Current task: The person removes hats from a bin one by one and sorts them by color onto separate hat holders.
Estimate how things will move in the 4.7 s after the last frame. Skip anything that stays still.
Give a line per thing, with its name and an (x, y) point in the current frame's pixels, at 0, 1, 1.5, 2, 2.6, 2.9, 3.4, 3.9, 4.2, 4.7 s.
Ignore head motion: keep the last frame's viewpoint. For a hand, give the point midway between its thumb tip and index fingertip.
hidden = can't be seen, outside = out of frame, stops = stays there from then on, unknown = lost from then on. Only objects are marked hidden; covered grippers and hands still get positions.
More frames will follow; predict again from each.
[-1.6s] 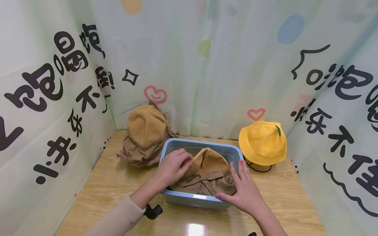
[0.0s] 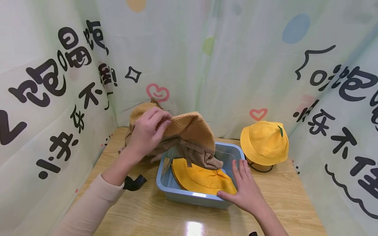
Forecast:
tan straw hat with beige fabric brim: (183, 138) (165, 118) (166, 121) (168, 124) (170, 128) (171, 129) (175, 126) (176, 122) stops
left hand: (177, 121) (154, 98) (158, 102) (161, 104) (162, 103) (164, 105) (181, 123) (188, 123) (188, 123) (181, 123)
right hand: (230, 174) (224, 146) (202, 115) (194, 116) (190, 118) (191, 121) (194, 119) (194, 119) (192, 122) (195, 120)

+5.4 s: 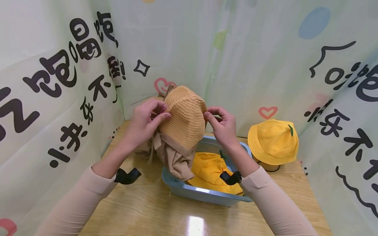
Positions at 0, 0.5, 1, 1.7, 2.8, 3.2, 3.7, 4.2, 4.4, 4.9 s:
tan straw hat with beige fabric brim: (181, 125) (176, 124) (168, 111) (157, 107) (153, 114) (154, 115) (158, 115) stops
left hand: (175, 114) (163, 108) (155, 98) (144, 90) (140, 98) (146, 98) (174, 102) (175, 103) stops
right hand: (209, 113) (208, 111) (201, 105) (190, 103) (180, 111) (179, 108) (180, 106) (180, 108) stops

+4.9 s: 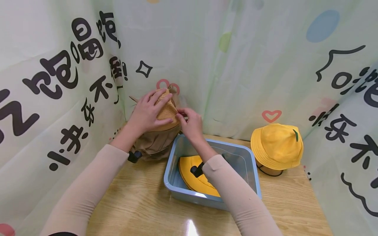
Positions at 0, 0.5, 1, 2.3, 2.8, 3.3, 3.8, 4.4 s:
left hand: (177, 108) (174, 107) (176, 109) (178, 109) (178, 112) (179, 112) (177, 113) (176, 116)
right hand: (182, 112) (180, 113) (181, 115) (182, 117) (182, 120) (182, 119) (182, 120) (179, 122)

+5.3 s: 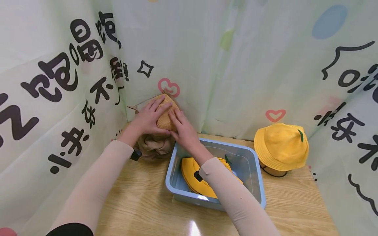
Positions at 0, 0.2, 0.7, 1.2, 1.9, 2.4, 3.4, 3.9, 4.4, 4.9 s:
left hand: (175, 118) (174, 115) (174, 118) (175, 119) (174, 117) (175, 116) (190, 164) (190, 175) stops
right hand: (176, 121) (176, 118) (176, 120) (174, 120) (175, 119) (181, 120) (212, 138) (217, 148) (221, 156) (228, 163)

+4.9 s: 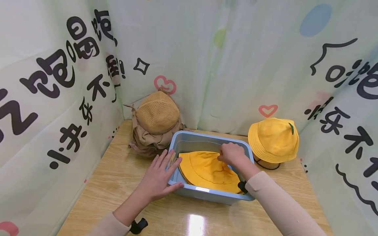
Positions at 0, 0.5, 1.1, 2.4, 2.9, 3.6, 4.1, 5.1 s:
yellow bucket hat with green sprout: (210, 171) (210, 171) (210, 171) (220, 156) (225, 145) (238, 135) (250, 132) (277, 126)
right hand: (223, 158) (219, 157) (218, 160) (228, 140) (237, 131) (256, 120) (266, 115) (300, 106)

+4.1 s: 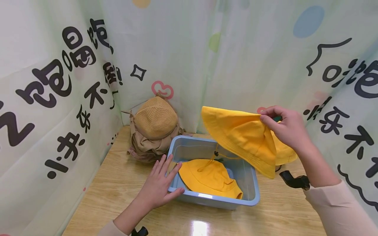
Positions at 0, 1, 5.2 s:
yellow bucket hat with green sprout: (246, 136) (274, 128) (310, 118)
right hand: (263, 117) (297, 107) (341, 97)

